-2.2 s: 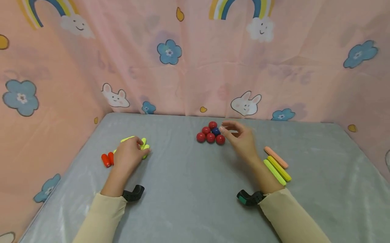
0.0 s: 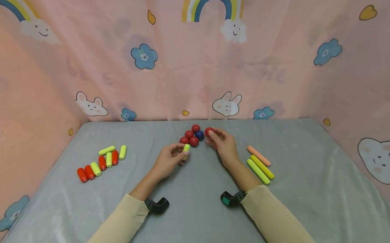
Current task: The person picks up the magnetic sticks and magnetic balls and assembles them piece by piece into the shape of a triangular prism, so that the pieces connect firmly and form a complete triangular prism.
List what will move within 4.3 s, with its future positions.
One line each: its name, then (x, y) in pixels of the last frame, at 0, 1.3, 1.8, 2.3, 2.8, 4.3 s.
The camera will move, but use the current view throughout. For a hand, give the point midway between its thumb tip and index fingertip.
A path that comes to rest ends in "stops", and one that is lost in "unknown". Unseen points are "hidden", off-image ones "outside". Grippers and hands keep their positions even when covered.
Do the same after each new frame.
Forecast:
short neon yellow magnetic stick: (186, 150) (185, 154) (190, 146) (191, 144) stops
red magnetic ball: (209, 132) (200, 151) (203, 148) stops
red magnetic ball: (184, 141) (184, 141) (184, 141) (184, 141) (184, 141) (194, 169)
left hand: (194, 150) (196, 154) (188, 145) (184, 129) (190, 137) (203, 175)
right hand: (215, 130) (196, 150) (200, 147) (201, 144) stops

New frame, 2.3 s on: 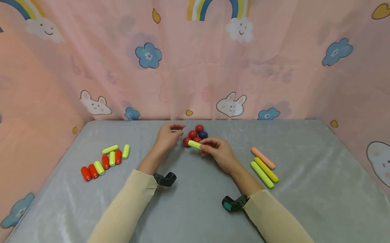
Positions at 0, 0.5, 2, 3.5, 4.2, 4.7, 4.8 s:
red magnetic ball: (207, 149) (207, 151) (208, 150) (207, 149) (208, 154) stops
red magnetic ball: (186, 142) (187, 141) (197, 170) (182, 143) (185, 145) (193, 136) (193, 135)
left hand: (188, 129) (193, 138) (207, 176) (192, 143) (195, 146) (187, 138) (182, 137)
right hand: (205, 144) (206, 144) (206, 142) (203, 147) (200, 153) (204, 145) (205, 144)

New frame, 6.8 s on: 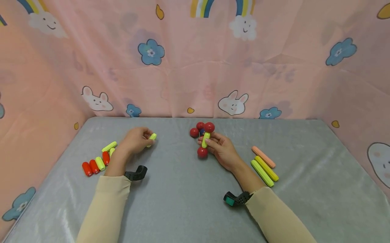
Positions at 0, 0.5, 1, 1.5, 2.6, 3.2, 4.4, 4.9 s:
short neon yellow magnetic stick: (205, 140) (206, 139) (204, 140) (204, 140) (210, 138) (220, 134) (213, 138) (212, 138)
red magnetic ball: (202, 153) (200, 151) (197, 151) (196, 151) (204, 150) (216, 145) (209, 151) (208, 150)
red magnetic ball: (210, 128) (212, 128) (212, 130) (213, 132) (216, 126) (224, 123) (216, 126) (215, 126)
short neon yellow magnetic stick: (152, 138) (178, 134) (189, 140) (191, 140) (198, 137) (211, 133) (201, 140) (200, 139)
red magnetic ball: (203, 140) (203, 140) (203, 140) (203, 140) (203, 140) (203, 140) (188, 127) (191, 130)
left hand: (160, 139) (185, 133) (197, 138) (198, 138) (194, 132) (199, 138) (195, 127) (198, 129)
right hand: (209, 136) (210, 136) (209, 137) (209, 138) (214, 134) (223, 128) (215, 133) (215, 133)

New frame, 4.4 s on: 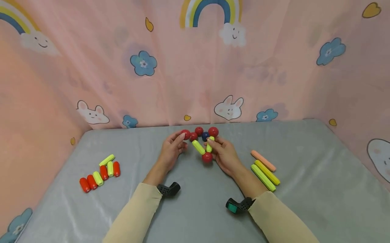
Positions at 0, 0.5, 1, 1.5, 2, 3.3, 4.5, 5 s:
red magnetic ball: (213, 132) (212, 132) (212, 131) (209, 134) (210, 132) (209, 133) (202, 136) (202, 136)
short neon yellow magnetic stick: (199, 147) (198, 147) (200, 150) (202, 152) (202, 150) (201, 151) (198, 156) (197, 158)
red magnetic ball: (185, 134) (188, 137) (188, 144) (191, 144) (192, 142) (190, 143) (186, 151) (185, 154)
short neon yellow magnetic stick: (107, 160) (107, 160) (107, 160) (107, 160) (107, 160) (119, 141) (191, 137) (192, 142)
left hand: (192, 134) (195, 136) (200, 144) (202, 144) (178, 128) (128, 141) (199, 135) (200, 139)
right hand: (213, 139) (213, 139) (213, 138) (208, 144) (208, 142) (208, 144) (202, 149) (202, 149)

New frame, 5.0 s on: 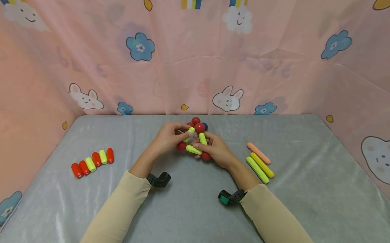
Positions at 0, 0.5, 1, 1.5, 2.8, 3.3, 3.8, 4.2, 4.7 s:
red magnetic ball: (200, 128) (200, 127) (199, 128) (193, 123) (192, 137) stops
red magnetic ball: (181, 146) (181, 147) (180, 149) (180, 146) (182, 158) stops
short neon yellow magnetic stick: (190, 134) (189, 135) (190, 138) (187, 134) (188, 146) stops
left hand: (198, 131) (198, 133) (198, 136) (195, 132) (193, 143) (158, 130) (109, 146) (113, 148) (119, 154)

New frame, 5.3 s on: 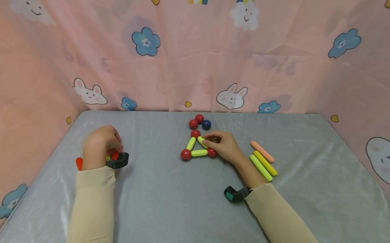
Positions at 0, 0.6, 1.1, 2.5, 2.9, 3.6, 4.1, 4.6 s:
short red magnetic stick: (116, 154) (145, 136) (177, 140) (185, 146) stops
left hand: (127, 148) (155, 135) (184, 139) (192, 146) (192, 147) (187, 142) (183, 140) (190, 126)

